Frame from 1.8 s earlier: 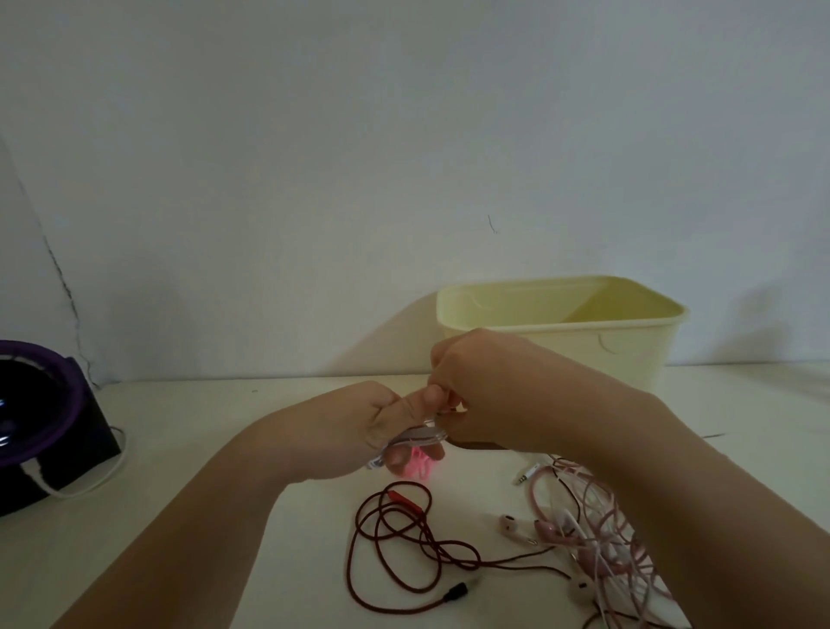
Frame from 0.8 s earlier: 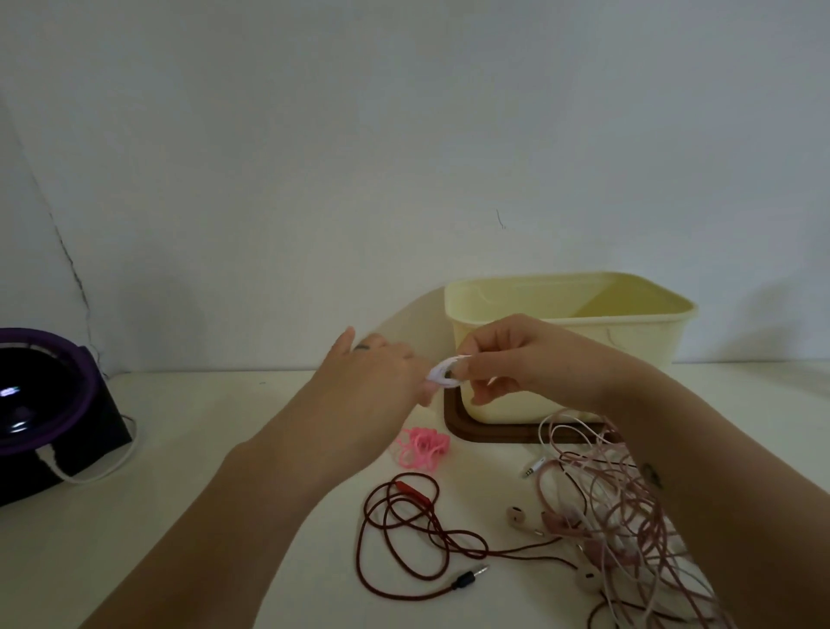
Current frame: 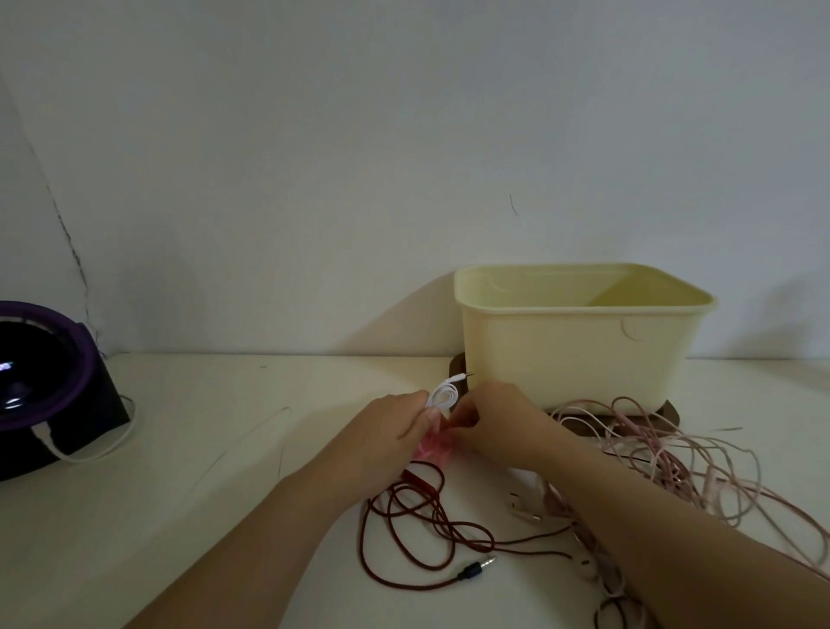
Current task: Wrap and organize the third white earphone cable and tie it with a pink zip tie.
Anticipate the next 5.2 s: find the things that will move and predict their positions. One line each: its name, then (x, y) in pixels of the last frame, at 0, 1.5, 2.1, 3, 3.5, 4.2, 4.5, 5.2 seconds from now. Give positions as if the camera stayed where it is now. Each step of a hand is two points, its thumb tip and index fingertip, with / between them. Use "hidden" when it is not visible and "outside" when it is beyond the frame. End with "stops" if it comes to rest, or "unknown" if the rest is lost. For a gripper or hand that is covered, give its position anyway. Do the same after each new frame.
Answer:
coiled white earphones: (441, 399) (440, 250) (395, 295) (459, 399) (434, 366) (444, 295) (444, 288) (441, 378)
pink cable tie: hidden (479, 256) (480, 263) (475, 402) (472, 368) (449, 300) (453, 297) (443, 327)
left hand: (439, 402)/(432, 436) (447, 254)/(491, 268) (402, 273)/(436, 284) (484, 405)/(450, 473) (465, 338)/(463, 386) (435, 283)/(451, 289) (449, 271)/(453, 284) (471, 337)/(475, 350)
right hand: (434, 427)/(477, 444) (456, 264)/(459, 240) (477, 258)/(511, 257) (430, 352)/(447, 362) (458, 351)/(457, 345) (455, 306)/(442, 286) (445, 338)/(454, 340) (442, 320)/(432, 322)

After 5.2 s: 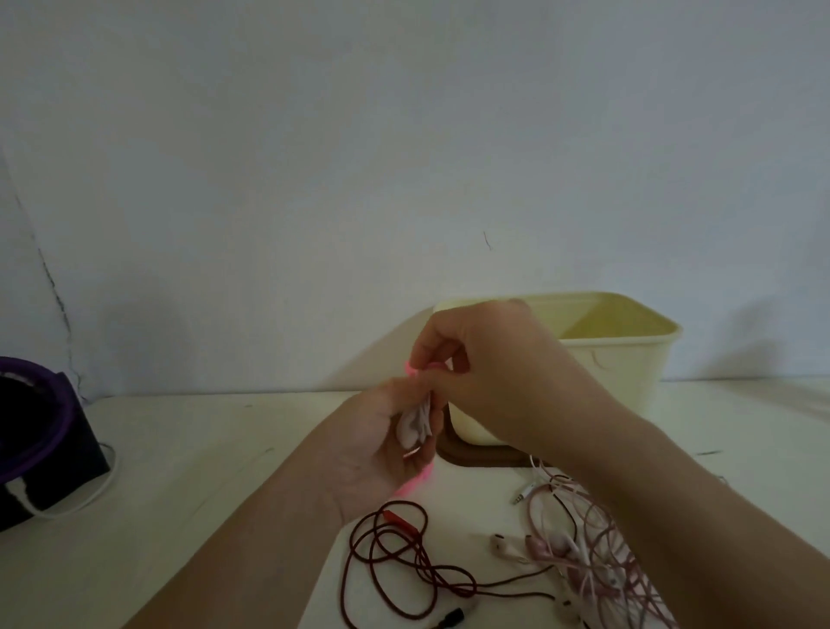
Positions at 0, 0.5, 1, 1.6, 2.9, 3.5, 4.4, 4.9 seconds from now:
coiled white earphones: (415, 420) (386, 347) (394, 358) (412, 355) (401, 401) (415, 381) (427, 350) (523, 295)
pink cable tie: (415, 370) (399, 332) (410, 341) (413, 341) (412, 405) (418, 393) (444, 368) (527, 290)
left hand: (443, 378)/(448, 391) (382, 310)/(412, 310) (405, 331)/(435, 328) (429, 344)/(440, 333) (434, 402)/(422, 395) (421, 369)/(422, 368) (448, 370)/(436, 332) (455, 437)/(464, 374)
right hand: (413, 364)/(403, 367) (411, 353)/(410, 336) (413, 351)/(401, 342) (420, 339)/(425, 344) (432, 385)/(436, 385) (444, 366)/(450, 371) (441, 365)/(441, 354) (528, 289)/(523, 282)

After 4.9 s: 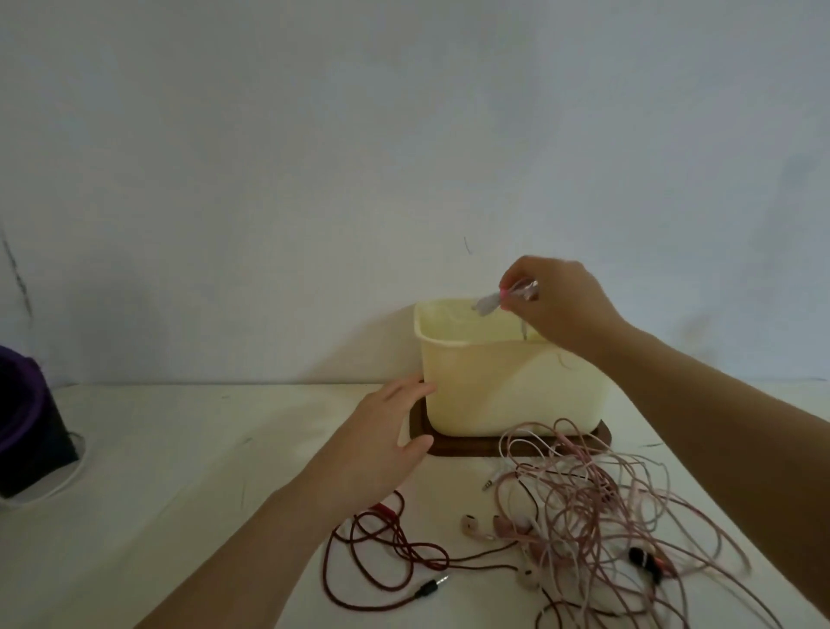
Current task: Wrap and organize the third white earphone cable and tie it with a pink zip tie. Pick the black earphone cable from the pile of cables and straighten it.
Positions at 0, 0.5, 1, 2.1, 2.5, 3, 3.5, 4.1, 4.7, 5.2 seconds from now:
tangle of pink and white earphones: (590, 525) (590, 525) (616, 546) (590, 551) (609, 567) (614, 551) (602, 558) (612, 497) (604, 424) (572, 406)
left hand: (433, 427)/(443, 369) (473, 479)/(491, 460) (557, 553)/(576, 529) (515, 529)/(526, 548) (527, 528)/(538, 531) (443, 433)/(465, 432) (450, 472)/(495, 472) (590, 425)/(602, 440) (469, 187)/(504, 183) (448, 233)/(494, 267)
right hand: (504, 293)/(500, 286) (531, 366)/(523, 370) (677, 460)/(670, 472) (623, 593)/(583, 589) (613, 523)/(614, 532) (617, 421)/(601, 418) (555, 521)/(555, 529) (571, 399)/(583, 417) (623, 292)/(625, 306) (682, 189)/(661, 206)

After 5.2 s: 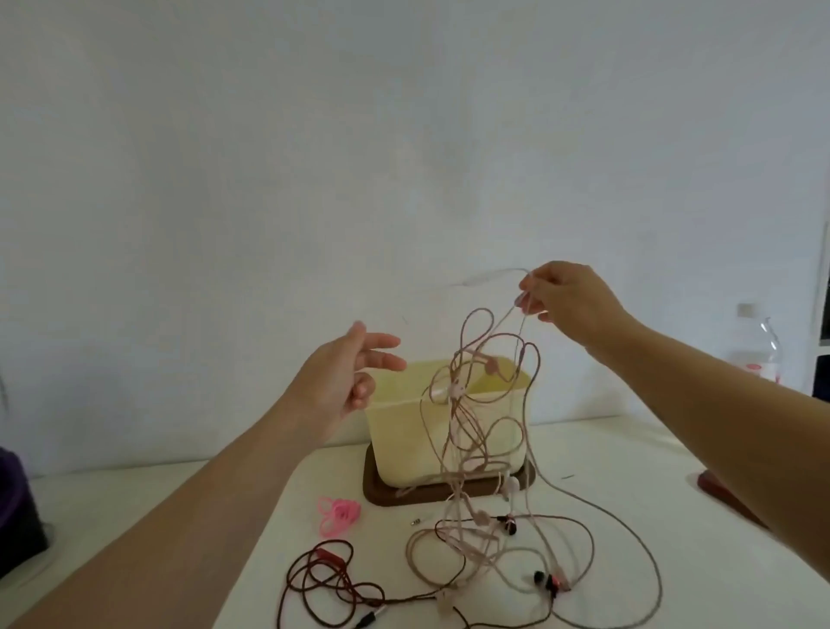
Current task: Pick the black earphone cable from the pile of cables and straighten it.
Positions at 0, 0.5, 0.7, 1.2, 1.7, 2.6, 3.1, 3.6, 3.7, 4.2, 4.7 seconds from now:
black and red earphones: (335, 581) (342, 596) (340, 604) (349, 359) (336, 275) (312, 340) (302, 390) (388, 431) (362, 431) (311, 411) (315, 433)
tangle of pink and white earphones: (480, 447) (478, 532) (479, 536) (499, 521) (480, 539) stops
left hand: (362, 324)/(400, 345) (346, 583)/(367, 536) (333, 591)/(364, 539) (341, 306)/(358, 306) (302, 191)/(321, 182) (283, 319)/(296, 308) (216, 396)/(232, 395) (235, 451)/(251, 437) (246, 452)/(252, 436) (317, 365)/(328, 367) (325, 369)/(345, 394)
right hand: (528, 279)/(517, 291) (468, 432)/(470, 444) (435, 495)/(432, 478) (514, 458)/(520, 470) (399, 396)/(387, 393) (367, 318)/(364, 335) (419, 330)/(412, 345) (389, 364)/(390, 379) (371, 365)/(373, 382) (353, 340)/(350, 351) (338, 365)/(346, 377)

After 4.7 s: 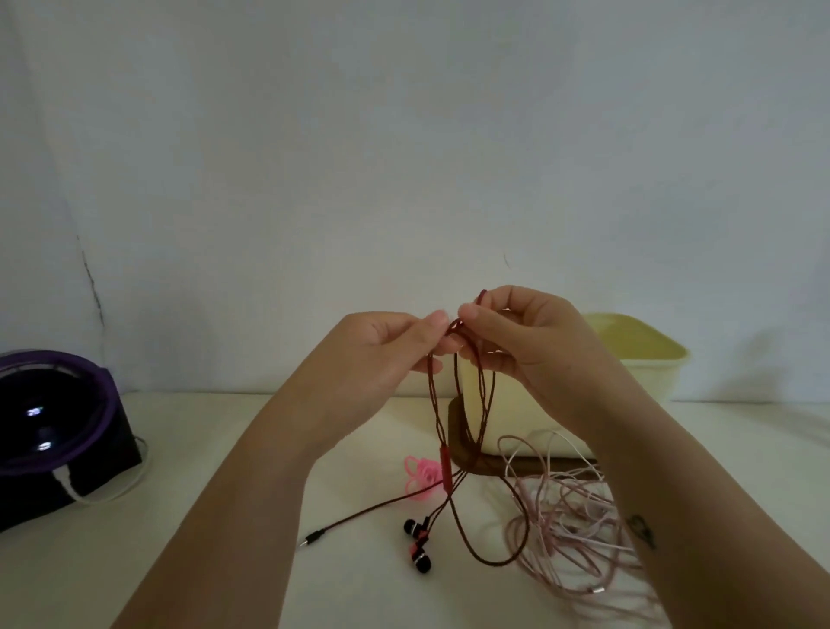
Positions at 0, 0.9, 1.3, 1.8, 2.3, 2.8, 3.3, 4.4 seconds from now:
black and red earphones: (460, 402) (489, 417) (469, 401) (414, 420) (417, 413) (471, 305) (468, 331) (469, 341)
left hand: (449, 309)/(465, 345) (476, 354)/(482, 367) (376, 298)/(377, 327) (297, 277)/(314, 300) (363, 274)/(370, 306) (407, 309)/(428, 304) (407, 369)/(401, 405) (446, 337)/(456, 376)
right hand: (460, 307)/(466, 323) (476, 346)/(468, 342) (520, 313)/(523, 327) (519, 385)/(528, 394) (437, 389)/(431, 354) (496, 308)/(481, 336) (537, 289)/(520, 316) (499, 347)/(485, 365)

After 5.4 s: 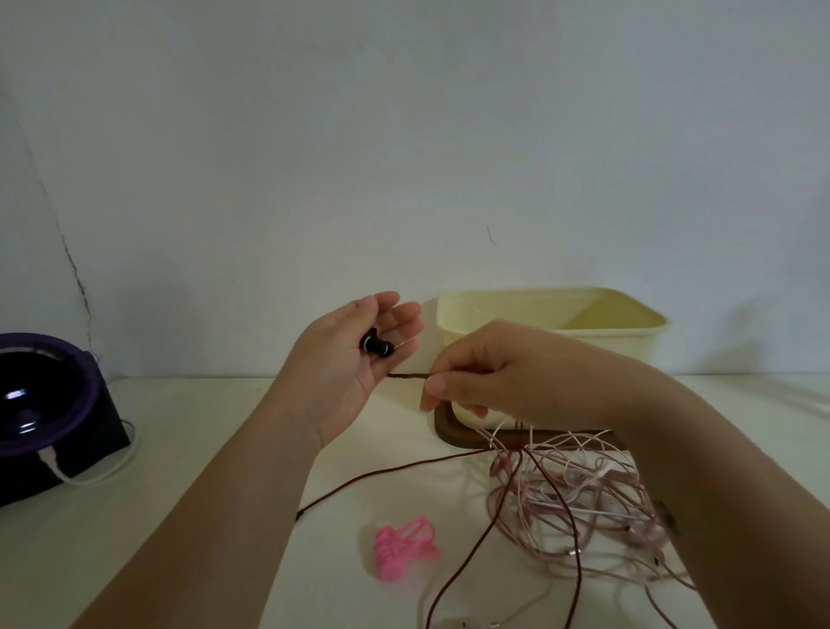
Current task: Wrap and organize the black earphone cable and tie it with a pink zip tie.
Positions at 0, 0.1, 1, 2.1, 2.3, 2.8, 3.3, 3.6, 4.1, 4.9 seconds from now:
black and red earphones: (405, 374) (413, 367) (418, 348) (423, 358) (454, 366) (402, 332) (427, 356) (452, 361) (392, 325) (371, 291)
left hand: (375, 295)/(406, 296) (398, 311)/(431, 311) (383, 275)/(423, 284) (424, 327)/(458, 330) (466, 333)/(497, 355) (380, 269)/(419, 257) (422, 315)/(464, 340) (454, 314)/(508, 343) (373, 284)/(417, 282) (342, 246)/(372, 225)
right hand: (419, 377)/(419, 413) (427, 345)/(433, 387) (447, 356)/(449, 388) (443, 300)/(447, 335) (468, 267)/(462, 297) (407, 411)/(400, 434) (451, 296)/(451, 331) (456, 282)/(462, 324) (418, 343)/(416, 381) (406, 344)/(411, 398)

